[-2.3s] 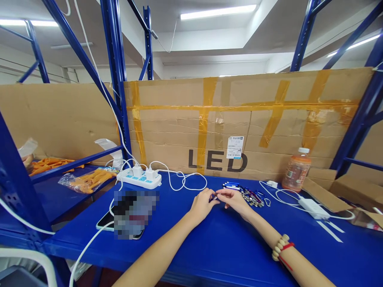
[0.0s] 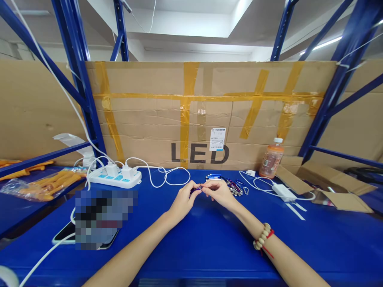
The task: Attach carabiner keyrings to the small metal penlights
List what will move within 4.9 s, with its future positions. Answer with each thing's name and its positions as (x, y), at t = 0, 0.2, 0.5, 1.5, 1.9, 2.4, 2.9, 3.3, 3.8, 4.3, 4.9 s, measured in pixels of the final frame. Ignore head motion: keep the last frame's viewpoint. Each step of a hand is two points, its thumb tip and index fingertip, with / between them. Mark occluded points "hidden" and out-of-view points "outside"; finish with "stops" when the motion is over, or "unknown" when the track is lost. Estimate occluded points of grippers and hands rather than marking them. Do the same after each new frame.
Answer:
blue metal penlight: (197, 188) (197, 185) (198, 188) (198, 190) (198, 188) (199, 190) (199, 194) (198, 194) (196, 191) (197, 195) (191, 196)
left hand: (200, 189)/(200, 191) (200, 188)/(201, 185) (201, 189)/(204, 190) (199, 192)/(202, 188) (199, 190)/(203, 188) (199, 191)/(203, 192) (201, 196)/(203, 197) (200, 196)/(201, 195) (198, 193)/(200, 189) (197, 193)/(196, 184) (111, 201)/(82, 202)
right hand: (201, 189)/(199, 190) (203, 186)/(200, 186) (203, 187)/(200, 188) (199, 190)/(200, 193) (199, 188)/(203, 192) (202, 192)/(203, 192) (201, 197)/(206, 198) (199, 193)/(203, 197) (197, 191)/(199, 194) (196, 196)/(195, 193) (196, 196)/(195, 194)

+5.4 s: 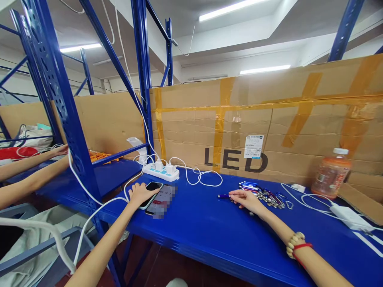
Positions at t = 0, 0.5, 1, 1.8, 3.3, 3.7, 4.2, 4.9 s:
blue metal penlight: (224, 196) (224, 196) (229, 194) (226, 191) (220, 185) (226, 187) (230, 188) (230, 188)
small silver carabiner keyring: (241, 207) (241, 207) (241, 207) (241, 207) (237, 198) (235, 183) stops
left hand: (160, 188)/(146, 187) (163, 187)/(148, 183) (232, 202)/(231, 195) (231, 192)/(233, 194) (224, 186)/(224, 182) (228, 188)/(232, 188) (231, 191)/(235, 190) (232, 190)/(235, 191)
right hand: (230, 196)/(228, 195) (230, 196)/(228, 195) (230, 192)/(228, 191) (233, 188)/(231, 189) (237, 201)/(234, 199) (235, 187)/(233, 185) (237, 184)/(235, 182) (236, 187)/(234, 185)

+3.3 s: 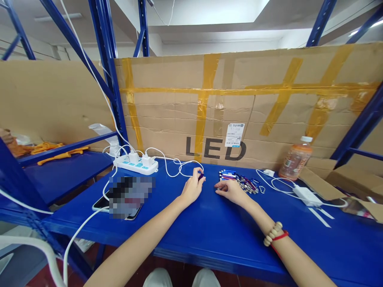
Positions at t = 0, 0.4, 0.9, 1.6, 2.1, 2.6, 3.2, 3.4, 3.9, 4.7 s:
blue metal penlight: (200, 176) (206, 179) (210, 180) (210, 179) (210, 180) (210, 183) (211, 185) (211, 185) (211, 182) (211, 181)
small silver carabiner keyring: (217, 191) (215, 176) (215, 177) (214, 177) (213, 179) (215, 181) (218, 183) (218, 183) (216, 181) (213, 180)
left hand: (204, 178)/(204, 173) (208, 179)/(212, 179) (211, 182)/(215, 181) (212, 182)/(215, 182) (212, 181)/(216, 178) (212, 184)/(216, 185) (214, 186)/(215, 188) (213, 186)/(214, 186) (213, 183)/(217, 181) (212, 181)/(216, 181)
right hand: (216, 191)/(214, 189) (215, 178)/(213, 176) (218, 175)/(215, 172) (216, 178)/(214, 176) (214, 179)/(213, 178) (215, 185)/(214, 184) (215, 185)/(216, 187) (214, 183)/(215, 187) (213, 182)/(215, 186) (216, 184)/(216, 184)

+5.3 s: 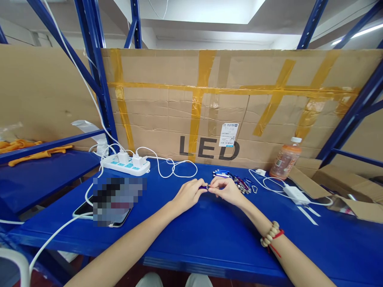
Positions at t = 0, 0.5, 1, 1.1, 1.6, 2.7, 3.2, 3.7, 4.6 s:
left hand: (206, 189)/(207, 189) (207, 187)/(207, 187) (207, 184)/(209, 182) (206, 183)/(209, 182) (207, 185)/(210, 185) (206, 188)/(210, 185) (206, 184)/(210, 182) (206, 187)/(210, 186) (206, 188)/(207, 189)
right hand: (208, 191)/(211, 192) (207, 185)/(212, 189) (207, 184)/(210, 187) (208, 184)/(209, 182) (210, 185)/(210, 186) (207, 187)/(212, 190) (209, 183)/(209, 182) (210, 187)/(210, 187) (209, 188)/(213, 190)

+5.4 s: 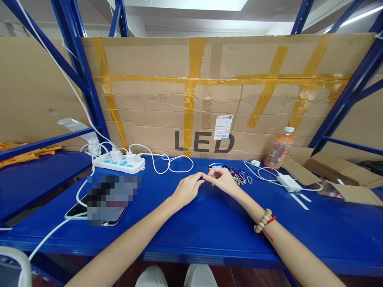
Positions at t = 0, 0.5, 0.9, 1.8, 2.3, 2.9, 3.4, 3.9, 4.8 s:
right hand: (203, 178)/(209, 179) (205, 175)/(203, 175) (204, 174)/(202, 172) (204, 174)/(202, 173) (206, 181)/(204, 180) (205, 184)/(206, 185) (202, 181)/(205, 183) (203, 179)/(208, 183) (204, 178)/(200, 176)

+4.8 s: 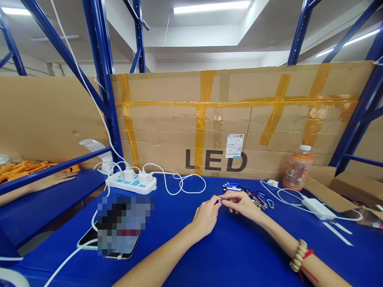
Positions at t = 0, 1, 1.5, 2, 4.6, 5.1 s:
right hand: (222, 202)/(217, 199) (222, 202)/(218, 199) (224, 208)/(221, 207) (220, 206)/(221, 207) (221, 200)/(220, 196) (220, 199)/(219, 195)

